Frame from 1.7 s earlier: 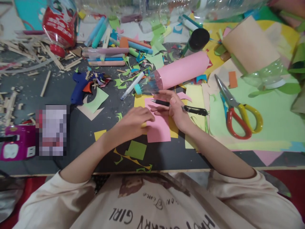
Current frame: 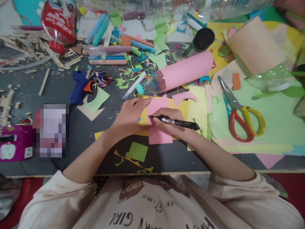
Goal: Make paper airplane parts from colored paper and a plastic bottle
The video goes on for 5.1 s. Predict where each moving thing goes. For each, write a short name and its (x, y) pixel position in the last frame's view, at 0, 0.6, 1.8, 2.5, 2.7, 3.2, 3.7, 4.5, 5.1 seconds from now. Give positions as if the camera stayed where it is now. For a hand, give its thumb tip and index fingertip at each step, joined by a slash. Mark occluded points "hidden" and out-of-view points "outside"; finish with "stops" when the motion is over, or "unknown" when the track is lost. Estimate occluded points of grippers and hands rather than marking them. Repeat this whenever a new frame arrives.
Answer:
black pen: (174, 122) (172, 122) (174, 121) (177, 119) (182, 116) (186, 117) (182, 117) (194, 104) (191, 103)
left hand: (150, 125)/(152, 100) (151, 124)/(152, 100) (151, 125)/(151, 99) (152, 126)/(153, 103) (153, 126)/(152, 103) (152, 125)/(153, 103) (151, 126)/(152, 103) (150, 127)/(158, 109) (148, 126)/(159, 113)
right hand: (154, 118)/(153, 124) (153, 118)/(152, 123) (156, 115)/(155, 121) (157, 114)/(158, 118) (161, 111)/(163, 116) (165, 110)/(166, 114) (163, 110)/(166, 115) (170, 97)/(173, 103) (166, 99)/(173, 108)

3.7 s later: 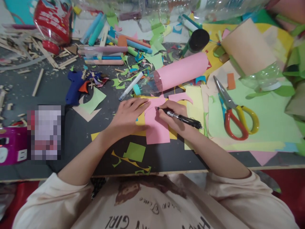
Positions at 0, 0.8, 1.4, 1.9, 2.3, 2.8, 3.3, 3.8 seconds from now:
black pen: (179, 117) (190, 104) (187, 103) (189, 101) (190, 101) (194, 98) (191, 98) (195, 96)
left hand: (148, 126)/(149, 104) (148, 127)/(155, 109) (145, 126)/(157, 114) stops
right hand: (160, 111)/(163, 116) (166, 97)/(170, 104) (163, 100)/(170, 108) (166, 100)/(174, 109) (166, 98)/(174, 107) (168, 97)/(178, 107) (168, 99)/(177, 107) (169, 97)/(178, 105)

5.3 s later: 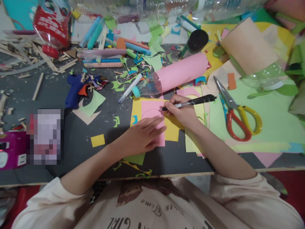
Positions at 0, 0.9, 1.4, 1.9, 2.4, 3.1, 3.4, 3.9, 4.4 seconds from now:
black pen: (188, 104) (191, 101) (190, 101) (190, 101) (191, 100) (188, 112) (183, 115) (181, 115) (191, 110)
left hand: (155, 141)/(165, 128) (154, 141)/(164, 129) (156, 143)/(165, 129) (156, 145)/(165, 128) (156, 144)/(165, 129) (156, 145)/(164, 130) (156, 145)/(164, 132) (157, 145)/(165, 133) (152, 122)/(153, 115)
right hand: (163, 102)/(172, 110) (166, 104)/(175, 111) (167, 103)/(176, 110) (168, 105)/(177, 112) (169, 106)/(177, 113) (165, 102)/(161, 105) (164, 104)/(158, 101) (161, 110)/(159, 97) (167, 104)/(169, 92)

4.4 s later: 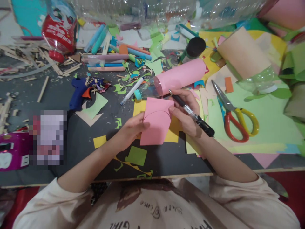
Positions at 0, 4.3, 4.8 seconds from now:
black pen: (191, 113) (170, 119) (170, 119)
folded pink paper: (156, 121) (142, 117) (147, 114)
left hand: (153, 123)/(155, 117) (145, 121)/(141, 99) (138, 112)/(148, 105)

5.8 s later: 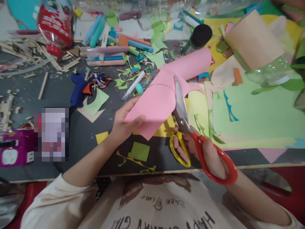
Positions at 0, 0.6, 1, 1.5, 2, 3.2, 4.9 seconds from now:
folded pink paper: (155, 103) (153, 104) (150, 101) (145, 99) (132, 102) (130, 103) (126, 99)
scissors with red and yellow handles: (188, 129) (187, 129) (187, 129) (185, 130) (167, 134) (173, 132) (171, 134)
left hand: (145, 116)/(144, 98) (144, 115)/(143, 96) (140, 111)/(138, 93) (121, 97)/(136, 92) (140, 105)/(140, 118) (141, 113)/(135, 124) (146, 113)/(140, 120)
right hand: (208, 138)/(174, 135) (200, 139)/(172, 134) (197, 141)/(174, 135) (193, 140)/(173, 137) (173, 141)/(162, 147) (183, 143)/(165, 142) (180, 146)/(166, 148)

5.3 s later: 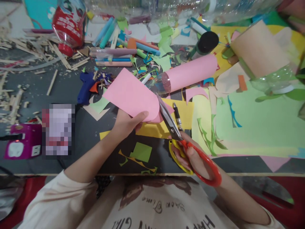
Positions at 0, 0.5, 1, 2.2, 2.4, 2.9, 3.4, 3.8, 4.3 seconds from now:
folded pink paper: (132, 95) (137, 101) (138, 100) (139, 96) (136, 94) (111, 83) (120, 86) (152, 105) (157, 118)
scissors with red and yellow handles: (178, 137) (180, 136) (179, 135) (208, 131) (225, 125) (229, 119) (234, 120) stops
left hand: (149, 112)/(140, 122) (156, 120)/(142, 125) (157, 119)/(143, 124) (150, 114)/(142, 110) (139, 99)/(137, 105) (108, 84)/(113, 88) (119, 85)/(120, 89) (158, 117)/(150, 121) (162, 124)/(140, 129)
right hand: (187, 148)/(171, 149) (196, 146)/(168, 144) (193, 147)/(166, 139) (202, 143)/(198, 133) (226, 134)/(223, 122) (214, 117)/(210, 109) (154, 123)/(152, 119) (171, 110)/(170, 115) (173, 110)/(161, 107)

